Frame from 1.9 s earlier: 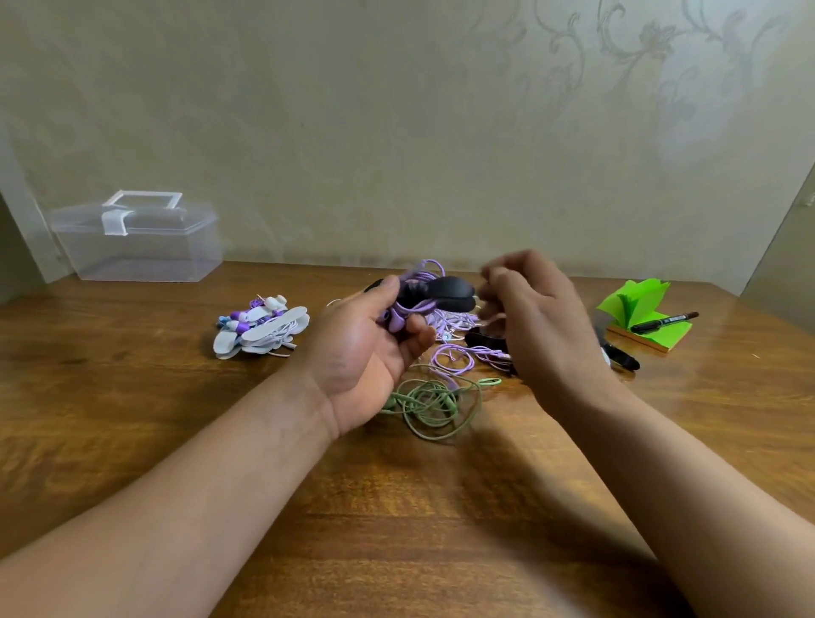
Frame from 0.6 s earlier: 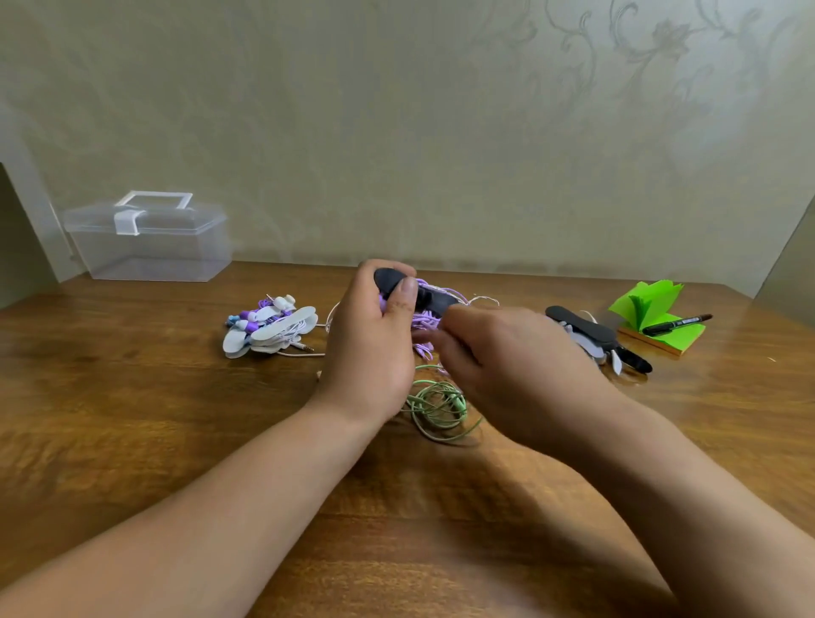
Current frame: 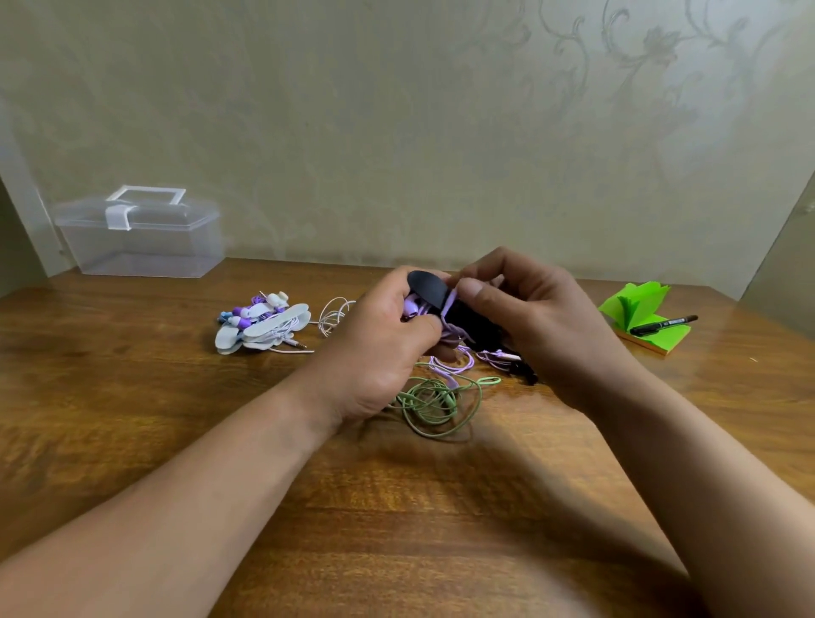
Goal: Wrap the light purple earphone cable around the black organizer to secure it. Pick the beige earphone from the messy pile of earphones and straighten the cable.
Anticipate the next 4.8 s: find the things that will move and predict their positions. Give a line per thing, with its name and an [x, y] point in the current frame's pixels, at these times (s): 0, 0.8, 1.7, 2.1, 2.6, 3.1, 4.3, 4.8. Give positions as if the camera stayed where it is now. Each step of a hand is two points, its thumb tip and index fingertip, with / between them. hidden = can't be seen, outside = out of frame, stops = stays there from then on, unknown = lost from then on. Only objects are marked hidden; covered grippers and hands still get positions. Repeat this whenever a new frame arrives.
black organizer wrapped with light purple earphone: [437, 301] [434, 297] [361, 289] [270, 305] [250, 305] stops
beige earphone: [337, 315] [337, 315] [337, 315] [337, 315] [369, 375] [345, 297] [395, 285] [416, 305]
left hand: [433, 321]/[454, 290] [439, 310]/[447, 286] [345, 264]/[355, 262] [241, 269]/[228, 264] [411, 366]/[368, 367] [331, 264]/[347, 275] [387, 256]/[435, 269] [417, 292]/[451, 294]
right hand: [462, 288]/[462, 296] [463, 285]/[465, 297] [452, 290]/[456, 299] [434, 303]/[434, 311] [442, 310]/[446, 321] [443, 307]/[448, 322] [484, 287]/[477, 301] [462, 290]/[464, 313]

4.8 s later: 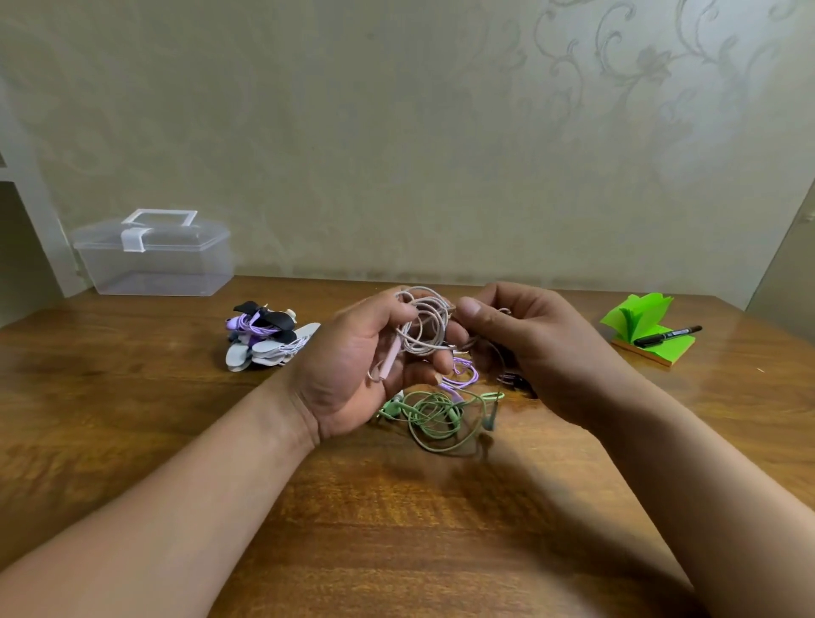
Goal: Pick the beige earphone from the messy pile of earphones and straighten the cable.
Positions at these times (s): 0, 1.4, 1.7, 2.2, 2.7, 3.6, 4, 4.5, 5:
beige earphone: [419, 324] [423, 320] [451, 353] [518, 356] [449, 334] [490, 375] [428, 314] [400, 349] [439, 349]
left hand: [420, 310]/[453, 311] [434, 314]/[428, 297] [432, 352]/[465, 316] [446, 319]/[453, 351] [433, 305]/[411, 320] [477, 340]/[471, 353] [425, 296]/[420, 311] [431, 288]/[429, 287] [471, 323]/[447, 312]
right hand: [463, 307]/[466, 330] [486, 302]/[480, 298] [495, 288]/[517, 312] [590, 212]/[614, 245] [478, 320]/[505, 346] [470, 316]/[543, 322] [518, 275]/[561, 287] [447, 339]/[471, 323] [470, 295]/[497, 338]

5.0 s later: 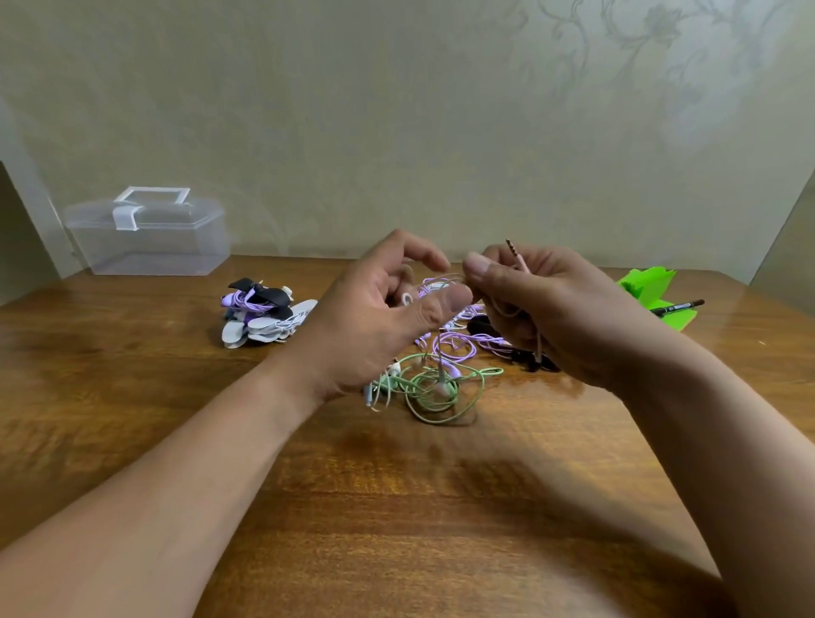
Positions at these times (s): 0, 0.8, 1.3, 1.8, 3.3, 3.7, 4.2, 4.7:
beige earphone: [434, 319] [407, 278] [450, 369] [455, 352] [454, 318] [455, 323] [463, 307] [423, 276]
left hand: [466, 292]/[442, 282] [366, 258]/[362, 262] [468, 336]/[445, 362] [448, 312]/[459, 329] [445, 298]/[443, 295] [436, 298]/[448, 294] [454, 321]/[430, 314] [407, 260]/[410, 256]
right hand: [466, 263]/[493, 306] [526, 250]/[570, 264] [611, 175]/[630, 216] [468, 293]/[466, 342] [478, 259]/[492, 262] [468, 290]/[460, 306] [519, 245]/[514, 220] [502, 263]/[476, 280]

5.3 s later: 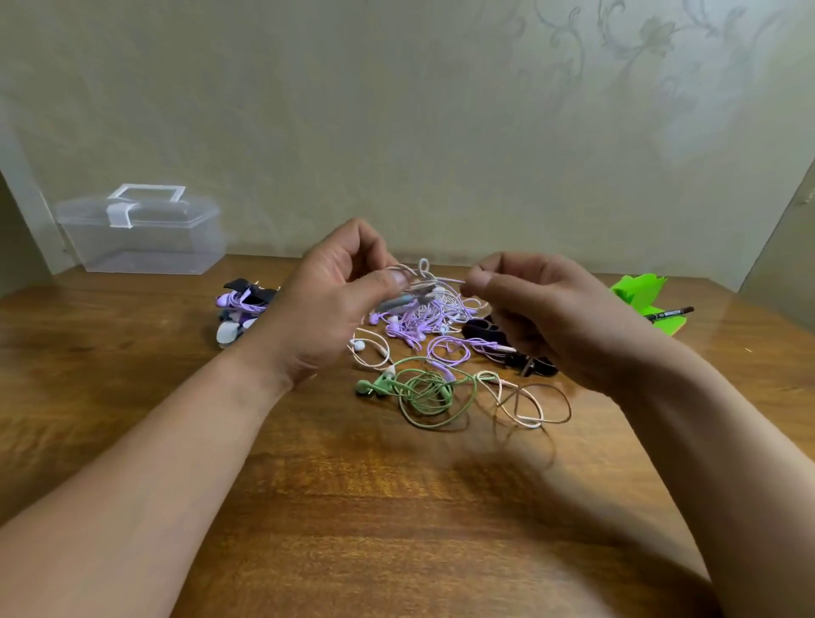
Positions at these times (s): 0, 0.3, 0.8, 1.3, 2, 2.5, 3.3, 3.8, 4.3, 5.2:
beige earphone: [422, 282] [432, 305] [422, 320] [419, 336] [433, 306] [425, 283] [446, 309] [470, 291] [467, 279] [426, 274]
left hand: [402, 279]/[383, 272] [451, 335]/[442, 314] [425, 296]/[424, 293] [416, 317]/[416, 306] [437, 304]/[421, 299] [396, 289]/[390, 279] [463, 334]/[447, 330] [442, 304]/[426, 307] [411, 266]/[411, 269] [371, 255]/[361, 263]
right hand: [462, 292]/[468, 304] [483, 259]/[486, 286] [449, 309]/[442, 306] [425, 336]/[432, 347] [445, 296]/[456, 306] [453, 270]/[483, 296] [464, 274]/[489, 292] [509, 226]/[533, 256] [507, 227]/[540, 257] [546, 237]/[576, 265]

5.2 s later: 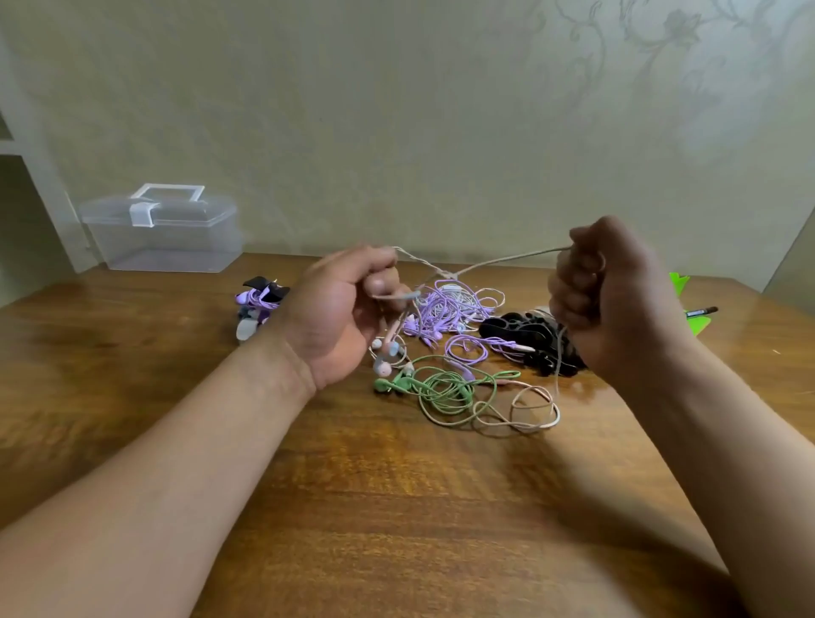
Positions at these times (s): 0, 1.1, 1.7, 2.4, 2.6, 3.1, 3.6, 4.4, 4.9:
beige earphone: [446, 274] [466, 279] [467, 275] [432, 281] [447, 296] [449, 231] [422, 336] [454, 299] [511, 412]
left hand: [391, 254]/[382, 263] [416, 269]/[417, 275] [352, 241]/[320, 271] [358, 204]/[319, 261] [384, 213]/[347, 270] [316, 200]/[292, 253] [478, 299]/[477, 343] [450, 295]/[420, 331] [453, 312]/[456, 338]
right hand: [569, 236]/[600, 265] [492, 286]/[481, 288] [568, 226]/[587, 239] [495, 268]/[486, 316] [433, 322]/[412, 318] [564, 220]/[587, 267] [468, 316]/[497, 334] [465, 268]/[472, 321] [451, 273]/[434, 314]

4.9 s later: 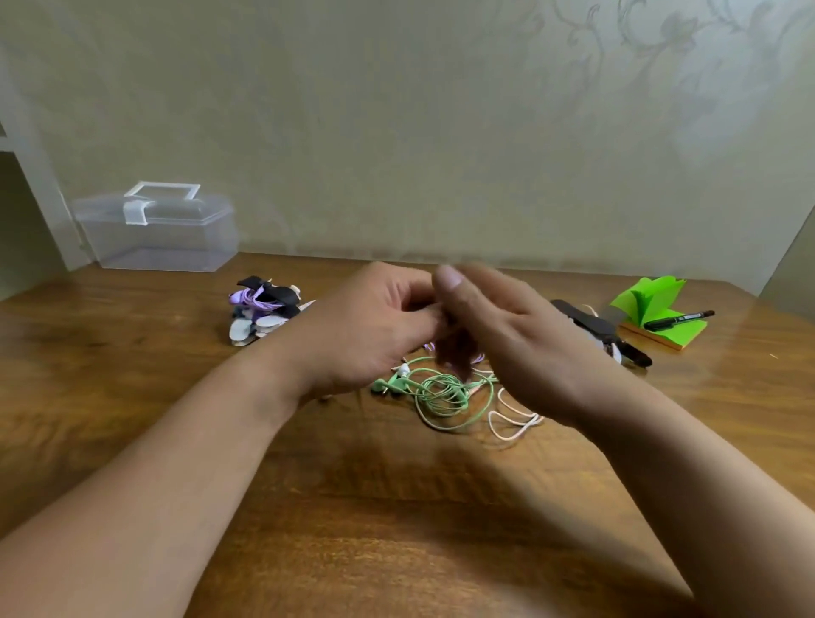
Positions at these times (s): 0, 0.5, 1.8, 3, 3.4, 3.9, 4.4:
beige earphone: [507, 414] [485, 283] [435, 300] [471, 296] [434, 271] [453, 325] [450, 272]
left hand: [448, 313]/[451, 339] [429, 312]/[435, 343] [427, 279]/[450, 252] [460, 323]/[499, 297] [422, 289]/[443, 240] [446, 328]/[469, 339] [452, 295]/[485, 264]
right hand: [447, 272]/[430, 314] [536, 240]/[543, 278] [446, 319]/[446, 344] [473, 288]/[467, 298] [444, 313]/[448, 346] [460, 306]/[467, 302] [462, 290]/[455, 304]

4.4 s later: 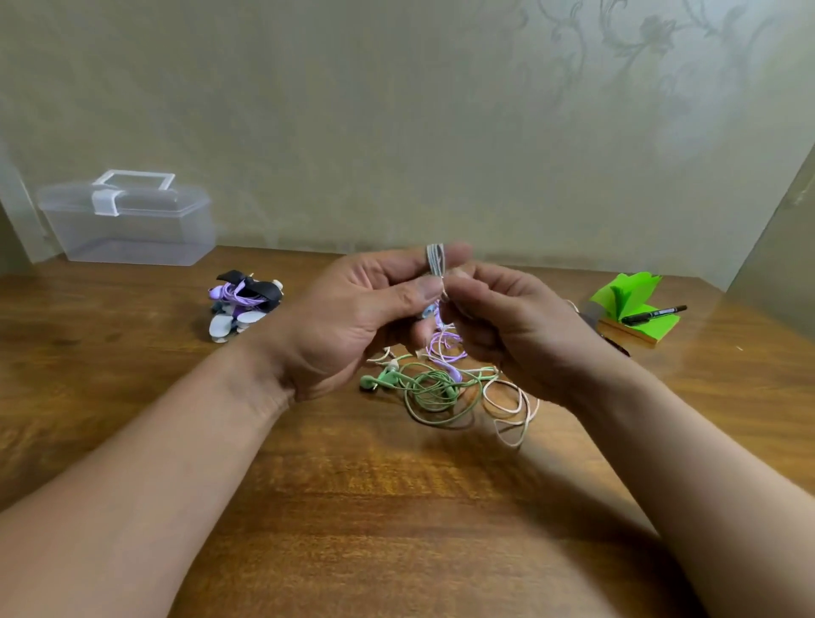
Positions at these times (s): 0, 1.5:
beige earphone: [437, 268] [447, 297]
left hand: [439, 290]/[471, 260] [448, 311]/[483, 316]

